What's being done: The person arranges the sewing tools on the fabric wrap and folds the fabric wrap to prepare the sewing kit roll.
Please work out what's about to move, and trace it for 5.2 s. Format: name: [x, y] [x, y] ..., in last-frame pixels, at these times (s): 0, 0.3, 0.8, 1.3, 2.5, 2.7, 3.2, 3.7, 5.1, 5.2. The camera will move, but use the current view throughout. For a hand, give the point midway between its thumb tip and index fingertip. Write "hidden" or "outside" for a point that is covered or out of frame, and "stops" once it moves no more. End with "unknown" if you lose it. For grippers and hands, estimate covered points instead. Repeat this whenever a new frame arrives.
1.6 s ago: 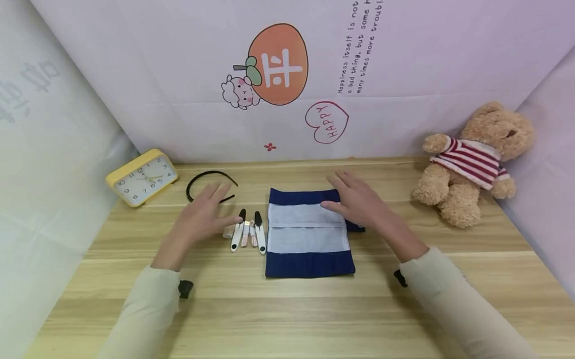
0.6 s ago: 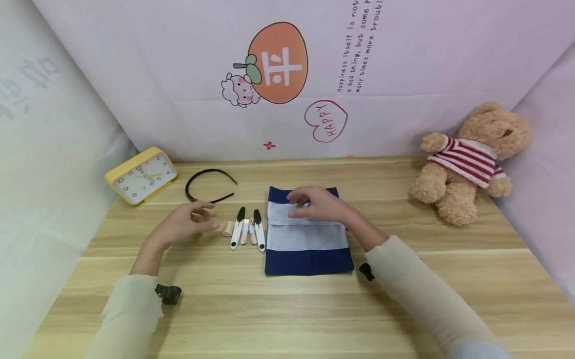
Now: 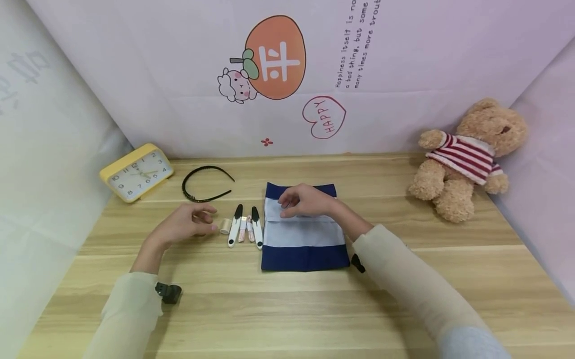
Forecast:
beige thread spool: [225, 226] [225, 226] [226, 225] [227, 224] [251, 204] [258, 202] [271, 204] [272, 207] stops
left hand: [223, 220] [226, 220] [230, 222] [234, 227] [258, 205] [264, 204] [278, 205] [278, 210] stops

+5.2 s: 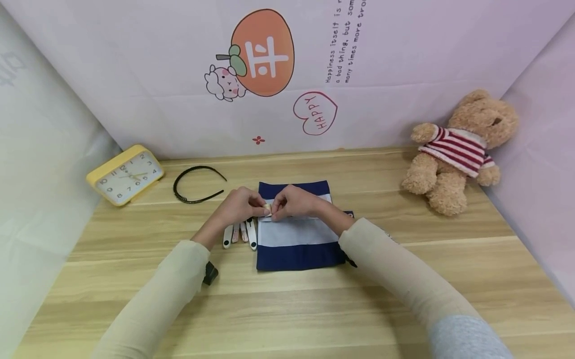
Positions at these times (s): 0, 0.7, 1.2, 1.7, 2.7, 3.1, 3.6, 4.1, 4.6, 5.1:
left hand: [274, 211] [272, 209] [273, 209] [272, 208] [269, 204] [253, 203] [241, 204] [241, 206] [242, 210] [244, 210]
right hand: [278, 218] [278, 220] [279, 217] [278, 215] [282, 214] [291, 211] [296, 215] [294, 220] stops

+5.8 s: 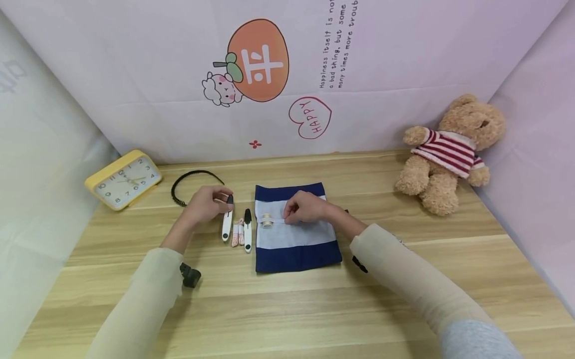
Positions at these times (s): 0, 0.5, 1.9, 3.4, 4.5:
white thread snips with black cap: [227, 218] [238, 210] [263, 200] [276, 199] [278, 202]
left hand: [238, 201] [246, 191] [270, 182] [278, 182] [279, 187]

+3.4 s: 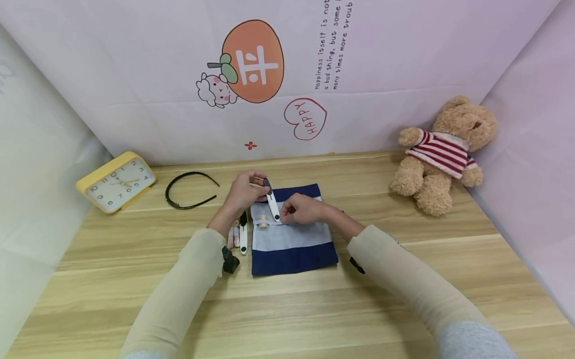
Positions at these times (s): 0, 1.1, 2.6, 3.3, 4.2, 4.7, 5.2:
white thread snips with black cap: [271, 200] [273, 204] [278, 223] stops
left hand: [273, 183] [275, 189] [282, 206] [271, 200] [252, 208] [252, 213] [254, 215]
right hand: [288, 221] [288, 220] [287, 220] [287, 220] [300, 220] stops

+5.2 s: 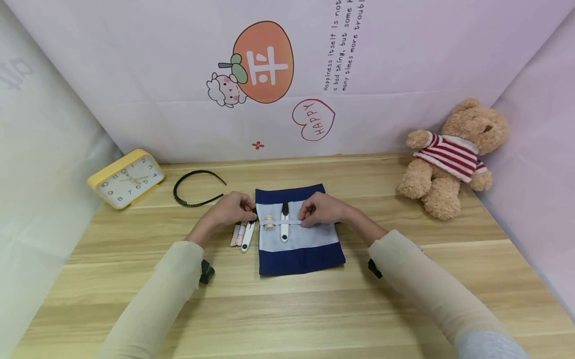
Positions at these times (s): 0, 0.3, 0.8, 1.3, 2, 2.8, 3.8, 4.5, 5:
white thread snips with black cap: [249, 232] [240, 227] [245, 219] [256, 210] [272, 204] [285, 195] [291, 204] [293, 211] [296, 217]
left hand: [260, 214] [260, 210] [260, 199] [264, 189] [278, 184] [283, 177] [292, 187] [294, 193] [298, 198]

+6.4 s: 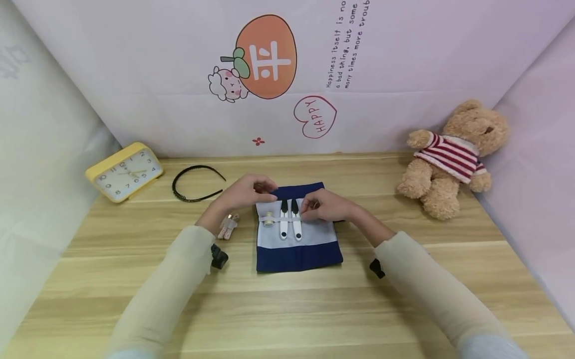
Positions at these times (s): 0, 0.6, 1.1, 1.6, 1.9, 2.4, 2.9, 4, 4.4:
small pale pink sewing clip: [231, 228] [231, 228] [231, 229] [234, 226] [235, 222] [242, 212] [258, 204] [287, 199] [297, 198]
left hand: [282, 195] [252, 207] [246, 217] [245, 216] [246, 210] [250, 201] [263, 195] [293, 187] [302, 186]
right hand: [308, 217] [318, 216] stops

